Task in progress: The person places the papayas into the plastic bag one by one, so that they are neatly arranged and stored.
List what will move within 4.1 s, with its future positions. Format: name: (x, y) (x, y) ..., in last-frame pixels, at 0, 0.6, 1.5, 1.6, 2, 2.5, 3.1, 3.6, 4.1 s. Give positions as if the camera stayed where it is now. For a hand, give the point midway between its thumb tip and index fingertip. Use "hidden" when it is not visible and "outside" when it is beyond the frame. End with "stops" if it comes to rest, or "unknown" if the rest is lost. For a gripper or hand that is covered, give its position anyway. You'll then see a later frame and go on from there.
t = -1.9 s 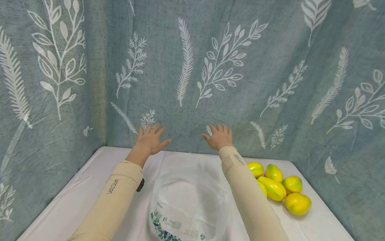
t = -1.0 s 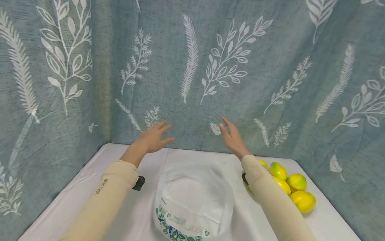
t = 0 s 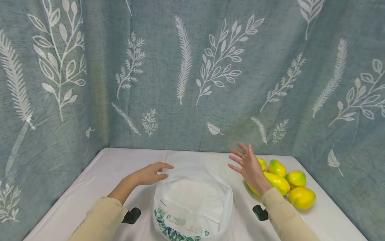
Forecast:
yellow papaya: (302, 198) (302, 198) (302, 198) (302, 198) (302, 198) (302, 198) (302, 198) (302, 198) (296, 193)
right hand: (234, 143) (241, 155) (270, 168) (278, 169) (305, 173) (322, 186) (307, 191) (303, 191) (299, 189)

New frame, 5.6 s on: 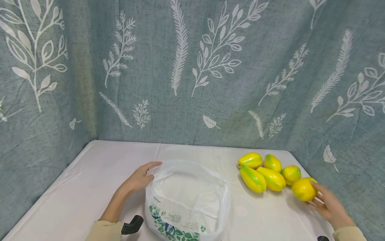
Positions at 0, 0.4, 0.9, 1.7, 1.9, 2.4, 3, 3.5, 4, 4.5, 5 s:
yellow papaya: (304, 189) (301, 180) (277, 172) (230, 170) (224, 169) (207, 170) (190, 177) (184, 181) (181, 184) (174, 181) (169, 180)
right hand: (302, 180) (298, 168) (273, 162) (230, 159) (224, 158) (206, 159) (189, 164) (183, 169) (182, 171) (180, 171) (176, 171)

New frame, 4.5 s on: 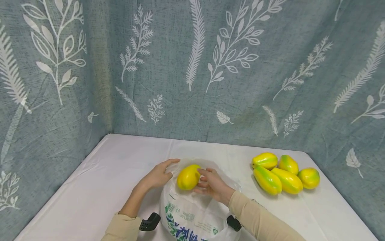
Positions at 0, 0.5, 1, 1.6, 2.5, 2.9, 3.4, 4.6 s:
right hand: (195, 167) (190, 167) (192, 168) (201, 168) (216, 160) (232, 156) (258, 153) (297, 154)

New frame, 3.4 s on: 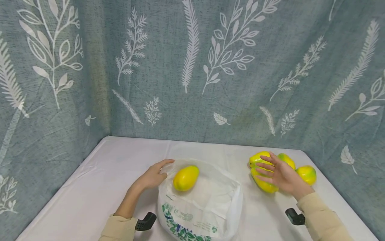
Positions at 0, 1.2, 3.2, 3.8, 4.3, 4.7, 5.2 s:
right hand: (254, 154) (293, 155) (326, 172) (317, 173) (312, 171) (306, 169) (300, 167)

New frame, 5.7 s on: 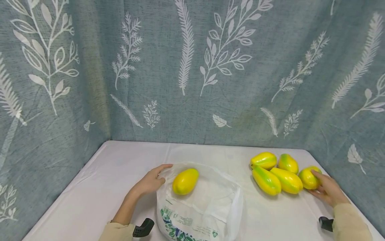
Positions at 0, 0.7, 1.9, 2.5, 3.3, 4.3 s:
yellow-green papaya: (310, 178) (320, 179) (303, 165) (295, 160) (278, 158) (254, 162)
right hand: (303, 171) (318, 174) (297, 159) (290, 154) (273, 152) (249, 155)

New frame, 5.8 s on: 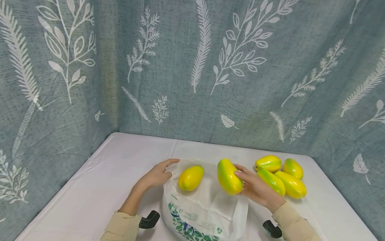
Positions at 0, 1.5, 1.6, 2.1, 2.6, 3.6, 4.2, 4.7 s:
yellow-green papaya: (230, 177) (195, 205) (194, 206) (187, 206) (186, 208) (180, 206) stops
right hand: (225, 167) (190, 190) (188, 191) (181, 193) (181, 196) (177, 198) (181, 194) (193, 182)

